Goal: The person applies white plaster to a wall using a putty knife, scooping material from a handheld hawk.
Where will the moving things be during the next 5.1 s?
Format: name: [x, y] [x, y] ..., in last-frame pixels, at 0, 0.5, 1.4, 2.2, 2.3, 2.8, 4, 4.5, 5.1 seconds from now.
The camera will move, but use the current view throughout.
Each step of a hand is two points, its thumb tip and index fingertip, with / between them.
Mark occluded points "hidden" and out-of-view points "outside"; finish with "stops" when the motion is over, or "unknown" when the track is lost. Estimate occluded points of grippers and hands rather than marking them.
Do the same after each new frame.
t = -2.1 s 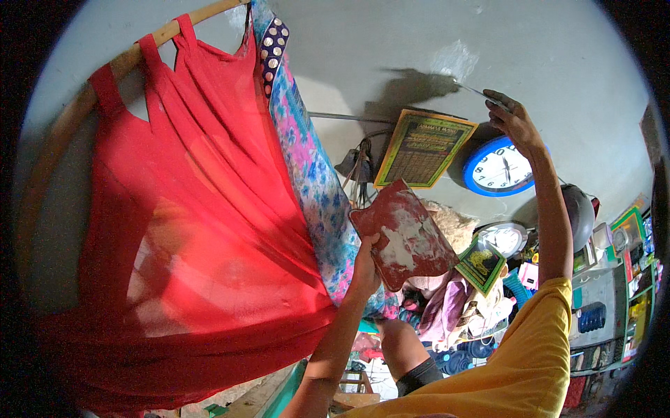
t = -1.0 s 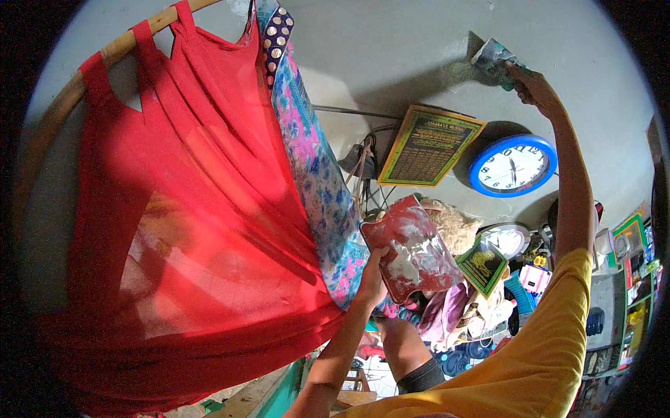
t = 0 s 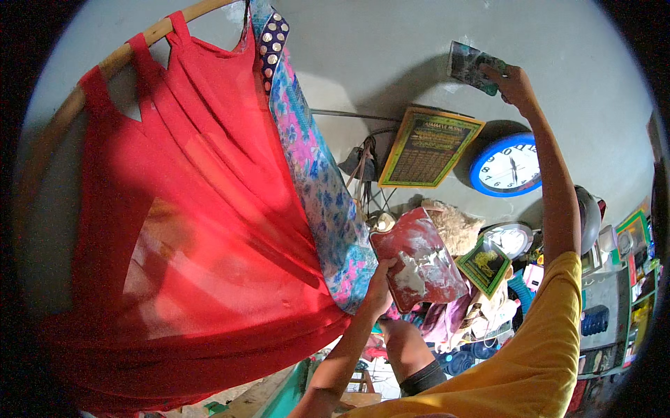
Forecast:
red plaster hawk board: [418, 259] [410, 258] [402, 304] [377, 410] outside [370, 412] [358, 325] [354, 324] [359, 328]
metal putty knife: [475, 68] [462, 69] [470, 275] [451, 342] [434, 352] [433, 355] [481, 84] [471, 56] [489, 87]
left hand: [391, 261]/[402, 259] [386, 260]/[398, 259] [354, 296]/[382, 290] [334, 402]/[356, 388] [333, 412]/[359, 397] [327, 403]/[356, 394] [325, 327]/[337, 319] [322, 328]/[336, 322] [328, 330]/[342, 327]
right hand: [486, 67]/[493, 79] [478, 69]/[487, 79] [484, 275]/[474, 274] [476, 346]/[463, 326] [460, 353]/[451, 326] [467, 357]/[466, 353] [489, 91]/[497, 89] [478, 63]/[494, 57] [492, 88]/[503, 84]

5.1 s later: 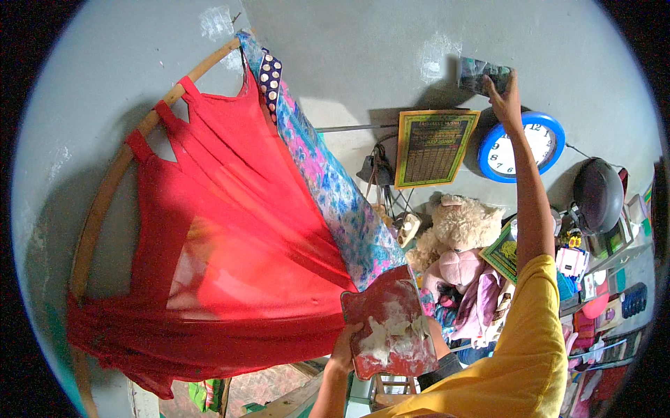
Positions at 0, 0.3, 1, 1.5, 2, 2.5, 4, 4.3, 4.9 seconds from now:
red plaster hawk board: [388, 323] [388, 324] [391, 324] [392, 321] [394, 321] [397, 320] [333, 401] [335, 414] outside
metal putty knife: [484, 76] [475, 77] [448, 76] [447, 42] [441, 77] [438, 85] [419, 387] outside outside
left hand: [359, 325]/[373, 323] [358, 327]/[373, 324] [363, 324]/[374, 322] [364, 322]/[376, 319] [366, 323]/[379, 321] [368, 320]/[380, 318] [293, 407]/[299, 391] [288, 416]/[308, 405] outside/[291, 408]
right hand: [486, 77]/[496, 70] [476, 78]/[491, 73] [453, 79]/[466, 68] [457, 39]/[459, 24] [452, 77]/[451, 58] [449, 84]/[445, 61] [426, 395]/[433, 357] outside outside

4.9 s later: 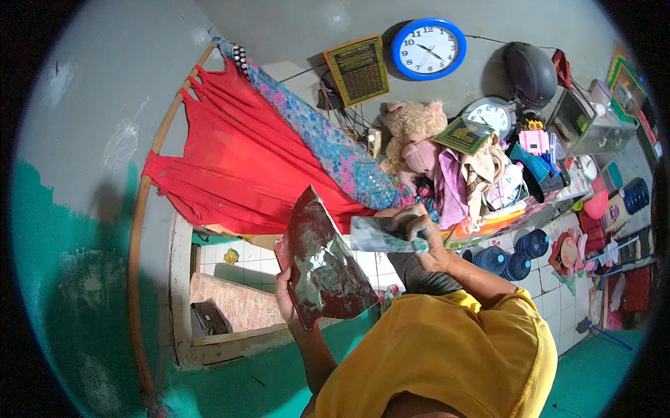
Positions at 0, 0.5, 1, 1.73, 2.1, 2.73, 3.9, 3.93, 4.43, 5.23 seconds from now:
red plaster hawk board: [322, 263] [321, 254] [332, 217] [335, 167] [326, 167] [324, 176] [331, 159] [330, 161] [326, 159] [350, 192]
metal putty knife: [385, 234] [375, 215] hidden hidden hidden hidden hidden hidden hidden [380, 164]
left hand: [283, 266]/[294, 254] [287, 265]/[297, 252] [302, 225]/[311, 219] [303, 171]/[322, 173] [300, 177]/[317, 172] [303, 189]/[313, 184] [304, 171]/[323, 167] [304, 172]/[323, 169] [294, 176]/[316, 162] [315, 192]/[344, 191]
right hand: [408, 242]/[411, 237] [390, 220]/[383, 214] [360, 205]/[354, 208] [348, 198]/[345, 200] [346, 193]/[344, 195] [342, 204]/[340, 201] [343, 217]/[342, 211] [343, 218]/[342, 212] [385, 208]/[385, 196] [389, 161]/[378, 131]

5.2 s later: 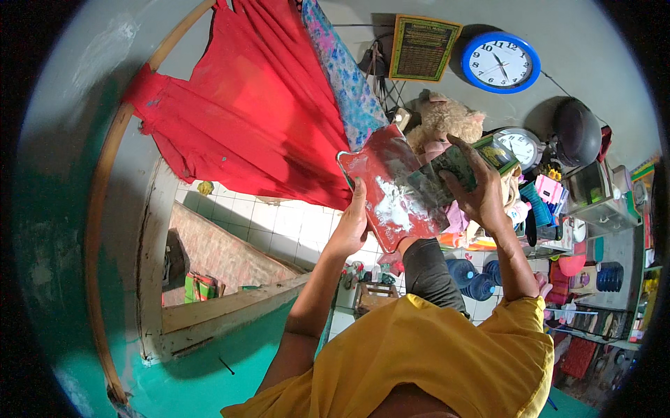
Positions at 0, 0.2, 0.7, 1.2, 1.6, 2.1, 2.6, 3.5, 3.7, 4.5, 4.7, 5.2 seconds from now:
red plaster hawk board: [394, 189] [391, 188] [388, 184] [386, 175] [391, 125] [386, 101] [388, 113] [390, 121] [385, 124] [390, 132] [384, 132] [391, 129]
metal putty knife: [444, 176] [438, 178] [424, 174] [431, 164] [461, 80] [429, 115] [435, 127] [455, 100] [444, 114] [441, 117] [437, 132] [419, 142]
left hand: [356, 180]/[383, 184] [355, 178]/[381, 181] [352, 172]/[380, 172] [348, 167]/[375, 164] [350, 120]/[375, 113] [363, 107]/[388, 100] [363, 121]/[385, 114] [380, 140]/[372, 134] [388, 154]/[364, 145] [359, 144]/[380, 135] [358, 142]/[375, 134] [366, 136]/[386, 132]
right hand: [453, 175]/[455, 140] [445, 178]/[450, 147] [429, 176]/[427, 142] [438, 166]/[439, 133] [474, 107]/[479, 61] [451, 136]/[434, 111] [459, 140]/[441, 124] [466, 99]/[475, 83] [462, 107]/[470, 92] [452, 113]/[460, 94] [446, 126]/[450, 108] [432, 153]/[424, 139]

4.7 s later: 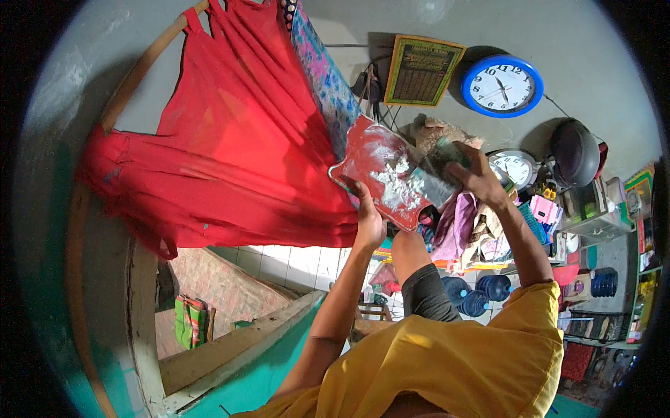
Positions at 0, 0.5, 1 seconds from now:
red plaster hawk board: [383, 172] [390, 168] [397, 184]
metal putty knife: [440, 172] [423, 189] [422, 168]
left hand: [355, 186]/[372, 173] [364, 179]/[384, 169] [363, 185]/[395, 182]
right hand: [451, 167]/[454, 144] [436, 200]/[429, 185] [436, 165]/[431, 139]

